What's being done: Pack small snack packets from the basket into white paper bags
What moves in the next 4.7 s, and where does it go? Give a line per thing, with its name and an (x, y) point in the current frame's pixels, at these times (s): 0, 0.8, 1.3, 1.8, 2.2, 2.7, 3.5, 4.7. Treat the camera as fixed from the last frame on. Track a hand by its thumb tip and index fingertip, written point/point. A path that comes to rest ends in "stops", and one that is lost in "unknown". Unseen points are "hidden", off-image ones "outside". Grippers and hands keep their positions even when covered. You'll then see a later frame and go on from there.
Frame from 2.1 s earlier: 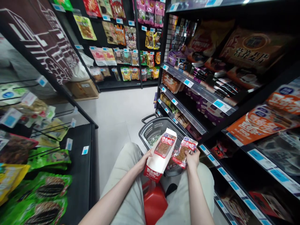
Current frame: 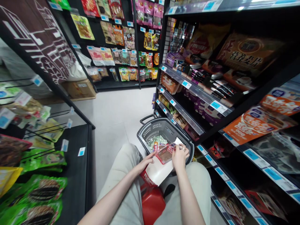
red snack packet: (166, 153) (185, 152) (181, 154) (177, 157) (173, 159) (159, 166) (174, 149) (179, 148)
left hand: (152, 163)/(158, 152) (152, 157)/(157, 150) (152, 158)/(156, 151) (153, 158)/(157, 150) (153, 159)/(157, 150) (154, 161)/(158, 152) (152, 156)/(155, 149) (152, 156)/(155, 149)
right hand: (175, 150)/(175, 147) (194, 149)/(193, 146) unknown

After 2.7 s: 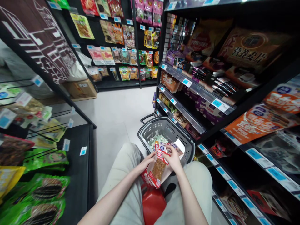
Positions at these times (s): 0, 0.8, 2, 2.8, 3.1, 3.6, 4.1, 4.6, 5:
white and red snack carton: (161, 169) (158, 160) stops
red snack packet: (159, 165) (175, 148) (180, 147) (178, 145) (179, 145) (178, 146) (180, 146) (180, 146) (187, 149)
right hand: (164, 154)/(165, 147) (178, 147)/(179, 144) (180, 148)/(181, 145) (179, 148)/(180, 143) (180, 148)/(181, 143) (180, 148)/(181, 143) (181, 147)/(181, 144) (181, 147)/(182, 144) (189, 148)/(185, 146)

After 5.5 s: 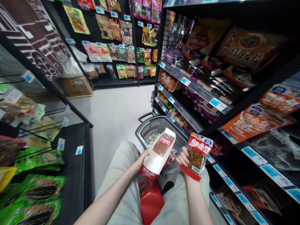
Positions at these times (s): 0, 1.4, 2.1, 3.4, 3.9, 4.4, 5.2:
white and red snack carton: (157, 157) (155, 153) (157, 156) (157, 158) (158, 156) (158, 156) (154, 165)
red snack packet: (196, 156) (191, 145) hidden hidden hidden hidden hidden
red snack packet: (163, 145) (160, 141) (162, 144) (163, 146) (187, 161) (184, 157) (172, 151)
right hand: (199, 154)/(189, 156) (188, 150)/(188, 148) (171, 148)/(171, 141) (165, 151)/(164, 151) (191, 148)/(189, 147) (185, 146)/(185, 145) unknown

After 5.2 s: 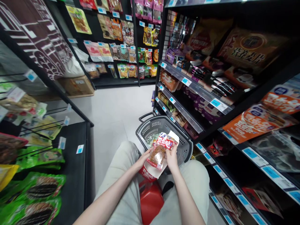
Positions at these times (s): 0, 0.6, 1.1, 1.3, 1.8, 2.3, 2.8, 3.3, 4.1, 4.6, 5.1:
red snack packet: (173, 151) (163, 146) (167, 146) (167, 147) (169, 145) (168, 146) (168, 147) (168, 145) (170, 146) stops

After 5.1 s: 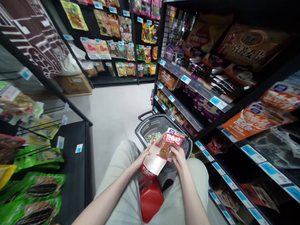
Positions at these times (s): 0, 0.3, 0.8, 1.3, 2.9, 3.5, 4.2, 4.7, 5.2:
white and red snack carton: (155, 159) (155, 160) (155, 159) (155, 158) hidden (155, 158) (156, 155) (156, 151) (155, 150)
red snack packet: (171, 144) (168, 146) (174, 144) (172, 148) (172, 149) (172, 146) (187, 148) (179, 151) (171, 154)
right hand: (171, 147)/(170, 143) (170, 146)/(169, 144) (175, 146)/(175, 142) (173, 145)/(173, 142) (172, 147)/(174, 142) (172, 146)/(171, 143) (185, 147)/(187, 145) unknown

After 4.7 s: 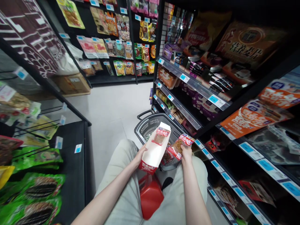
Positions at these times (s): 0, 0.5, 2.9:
red snack packet: (179, 149) (171, 153) hidden
left hand: (147, 150)/(150, 144) (147, 149)/(150, 144) (149, 170)/(146, 166)

